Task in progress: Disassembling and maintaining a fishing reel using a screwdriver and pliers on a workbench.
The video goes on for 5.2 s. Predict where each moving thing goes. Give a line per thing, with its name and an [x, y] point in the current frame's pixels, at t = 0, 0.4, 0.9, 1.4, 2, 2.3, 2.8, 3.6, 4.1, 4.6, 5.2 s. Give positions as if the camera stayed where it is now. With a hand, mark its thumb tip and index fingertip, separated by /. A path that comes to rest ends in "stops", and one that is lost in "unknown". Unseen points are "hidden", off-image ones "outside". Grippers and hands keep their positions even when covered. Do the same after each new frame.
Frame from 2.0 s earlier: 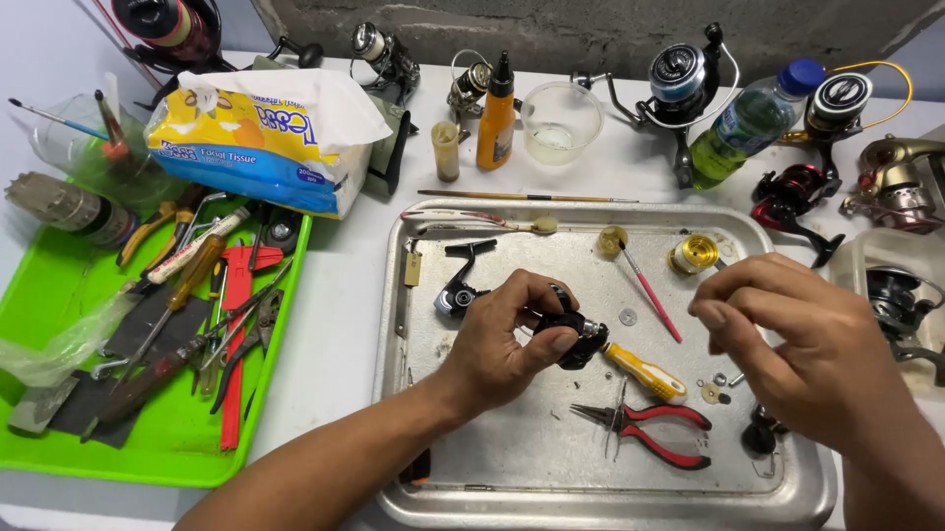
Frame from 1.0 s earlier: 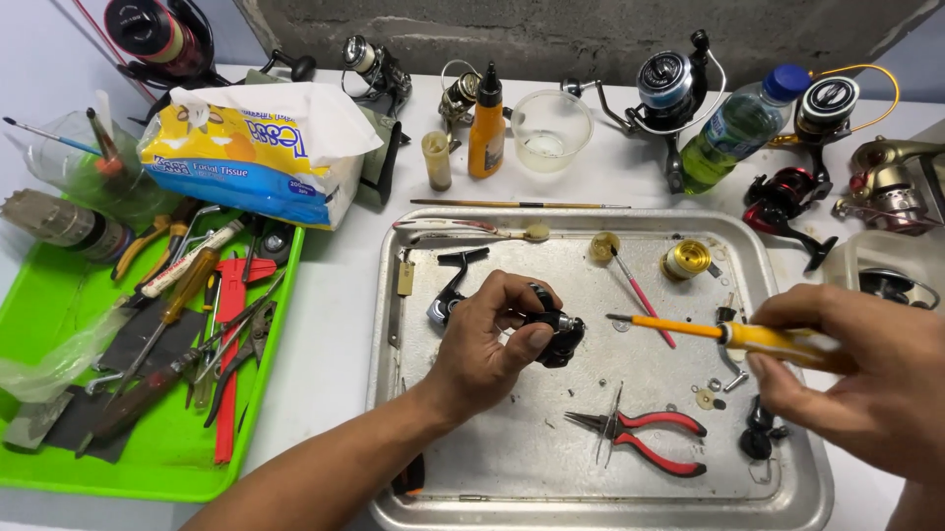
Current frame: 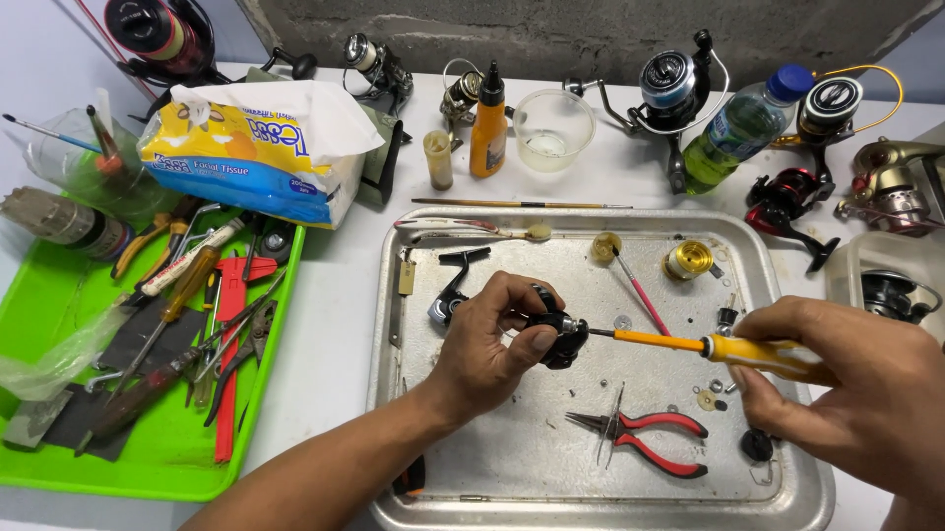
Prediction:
yellow screwdriver: [716, 348] [717, 348] [718, 349] [721, 351] [715, 343] [712, 342] [704, 330] [698, 337] [688, 331] stops
black reel rotor with wire bail: [558, 336] [559, 337] [559, 337] [558, 337] [558, 334] [559, 334] [551, 332] [538, 323] [525, 316] stops
left hand: [546, 333]/[539, 315] [547, 335]/[540, 315] [548, 335]/[540, 316] [549, 336]/[542, 314] [550, 333]/[540, 313] [554, 331]/[538, 314] [553, 326]/[535, 311] [558, 332]/[521, 281] [553, 325]/[498, 242] stops
right hand: [738, 367]/[743, 332] [743, 367]/[743, 332] [742, 367]/[746, 331] [742, 372]/[747, 331] [718, 372]/[737, 341] [710, 393]/[720, 313] [720, 360]/[734, 323] [703, 366]/[723, 333] [702, 360]/[698, 328] [715, 334]/[681, 316] [693, 361]/[704, 330]

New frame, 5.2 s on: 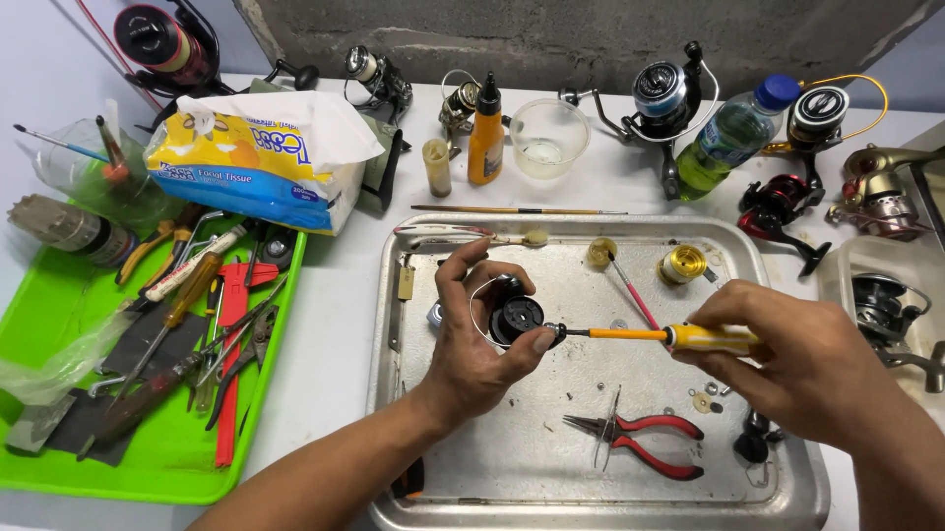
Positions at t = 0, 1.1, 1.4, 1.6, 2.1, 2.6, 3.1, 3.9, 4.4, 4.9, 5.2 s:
yellow screwdriver: [679, 338] [674, 347] [676, 347] [669, 345] [665, 332] [673, 325] [684, 336] [676, 339] [674, 346] [673, 365] [677, 353]
left hand: [548, 333]/[492, 246] [541, 330]/[497, 244] [547, 334]/[500, 245] [544, 324]/[495, 239] [538, 316]/[492, 236] [568, 343]/[510, 271] [575, 352]/[516, 246] [568, 360]/[536, 290] [571, 356]/[527, 262] [577, 370]/[534, 293] [576, 365]/[536, 295]
right hand: [687, 363]/[697, 332] [674, 383]/[671, 323] [696, 348]/[680, 341] [676, 377]/[700, 338] [680, 356]/[679, 331] [693, 340]/[669, 318] [686, 358]/[686, 308] [693, 365]/[675, 330] [690, 353]/[670, 355] [679, 364]/[670, 382] [663, 366]/[674, 341]

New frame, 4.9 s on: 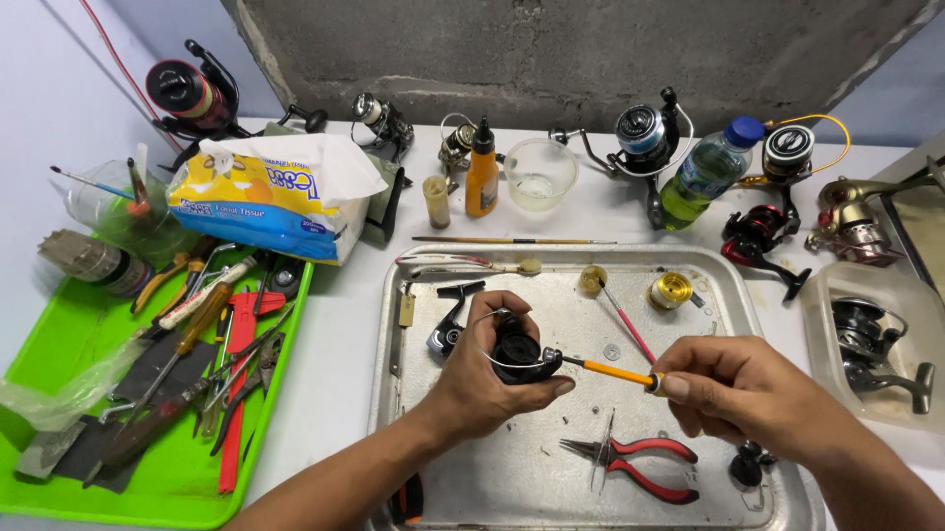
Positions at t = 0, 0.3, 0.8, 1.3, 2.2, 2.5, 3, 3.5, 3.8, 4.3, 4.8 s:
yellow screwdriver: [659, 383] [659, 370] [658, 371] [608, 366] [612, 376] stops
black reel rotor with wire bail: [520, 354] [521, 353] [522, 352] [503, 316] [561, 358] [574, 374] [572, 365] [563, 354] [565, 357] [562, 353] [566, 362]
left hand: [567, 388]/[526, 316] [566, 383]/[528, 319] [567, 382]/[531, 322] [514, 329]/[497, 281] [575, 394]/[550, 301] [585, 418]/[556, 298] [587, 404]/[543, 295] [578, 390]/[535, 289] [582, 393]/[540, 294] [579, 393]/[534, 288] [580, 406]/[544, 296]
right hand: [665, 382]/[657, 400] [648, 382]/[656, 358] [646, 392]/[643, 371] [610, 385]/[610, 362] [615, 361]/[606, 357] [624, 340]/[610, 341] [602, 399]/[602, 326] [651, 339]/[611, 330] [608, 378]/[603, 330] [644, 364]/[608, 334] [620, 334]/[598, 337]

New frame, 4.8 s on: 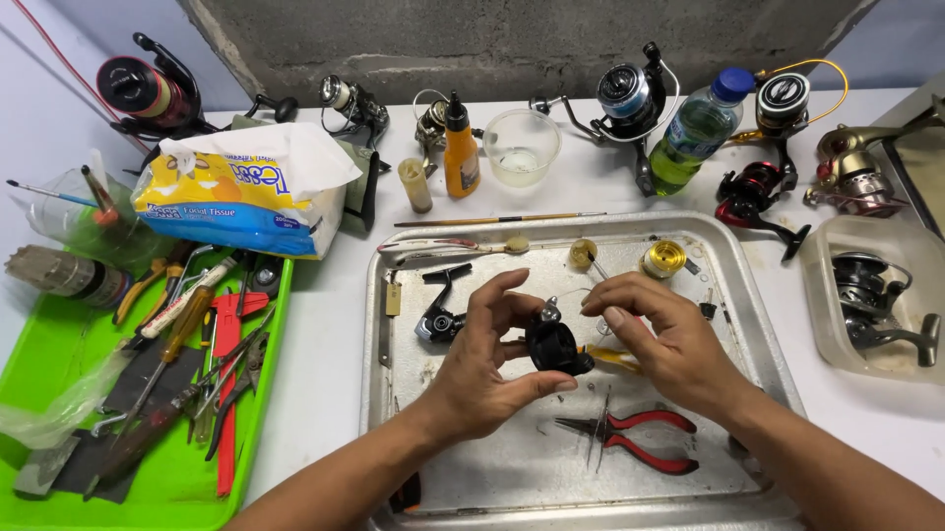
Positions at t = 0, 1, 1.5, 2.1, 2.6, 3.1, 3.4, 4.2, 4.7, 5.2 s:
yellow screwdriver: [595, 353] [659, 300] [631, 316] [634, 329] [628, 322] [632, 339] [630, 333] [625, 336] [622, 340] [617, 329]
black reel rotor with wire bail: [552, 344] [490, 284] [500, 294] [501, 296] [496, 298] [497, 300] [495, 300] [498, 302] [494, 301] [488, 301]
left hand: [568, 388]/[525, 277] [487, 291]/[472, 252] [502, 304]/[483, 260] [508, 306]/[492, 254] [506, 303]/[493, 252] [510, 310]/[479, 238] [509, 309]/[474, 237] stops
right hand: [607, 311]/[585, 315] [682, 324]/[682, 310] [651, 338]/[653, 329] [652, 338]/[654, 360] [649, 349]/[653, 318] [654, 342]/[635, 377] [649, 348]/[641, 351] [642, 354]/[626, 340] [636, 369]/[617, 324] [625, 349]/[614, 309]

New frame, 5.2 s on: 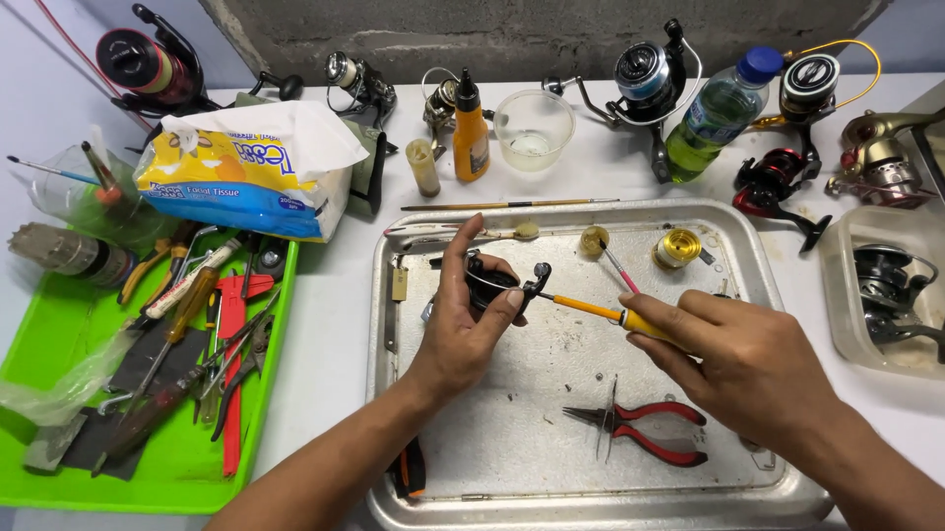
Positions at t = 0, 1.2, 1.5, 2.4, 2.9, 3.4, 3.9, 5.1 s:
yellow screwdriver: [631, 320] [668, 298] [645, 324] [603, 310] [611, 308] [621, 304] [619, 311] [623, 315]
black reel rotor with wire bail: [498, 289] [537, 315] [541, 319] [492, 269] [491, 274] [491, 274] [497, 277] [501, 282]
left hand: [517, 293]/[480, 218] [566, 337]/[497, 226] [568, 345]/[502, 229] [481, 260]/[473, 221] [487, 268]/[471, 223] [500, 269]/[463, 221] [501, 273]/[472, 224] [519, 290]/[479, 236]
right hand: [639, 341]/[628, 300] [634, 318]/[600, 287] [583, 361]/[591, 293] [603, 322]/[585, 289] [619, 313]/[598, 291] [633, 308]/[604, 291] [622, 319]/[609, 283] [622, 327]/[603, 293]

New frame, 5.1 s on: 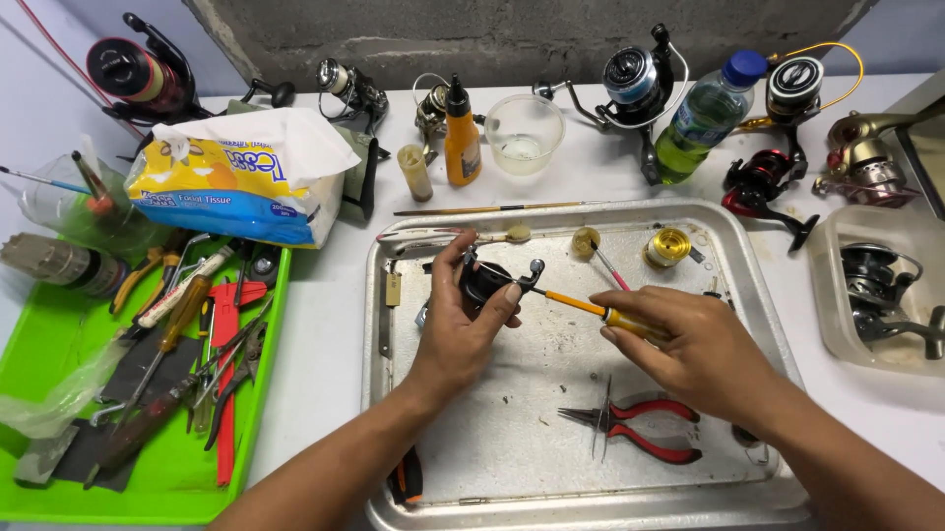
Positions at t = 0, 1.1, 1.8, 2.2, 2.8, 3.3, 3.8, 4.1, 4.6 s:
yellow screwdriver: [614, 317] [660, 329] [648, 349] [642, 340] [604, 325] [624, 290] [651, 290] [617, 326] [649, 293]
black reel rotor with wire bail: [493, 286] [529, 318] [535, 334] [533, 335] [544, 326] [550, 324] [543, 317] stops
left hand: [510, 294]/[471, 240] [546, 326]/[540, 292] [516, 326]/[539, 315] [514, 330]/[536, 317] [562, 344]/[549, 304] [564, 362]/[546, 295] [559, 348]/[529, 284] [566, 360]/[534, 295] [563, 351]/[528, 285]
right hand: [613, 329]/[594, 295] [662, 345]/[660, 322] [647, 367]/[638, 335] [653, 332]/[630, 329] [572, 385]/[599, 319] [604, 305]/[599, 300] [637, 305]/[612, 272] [575, 367]/[589, 294] [624, 311]/[613, 266]

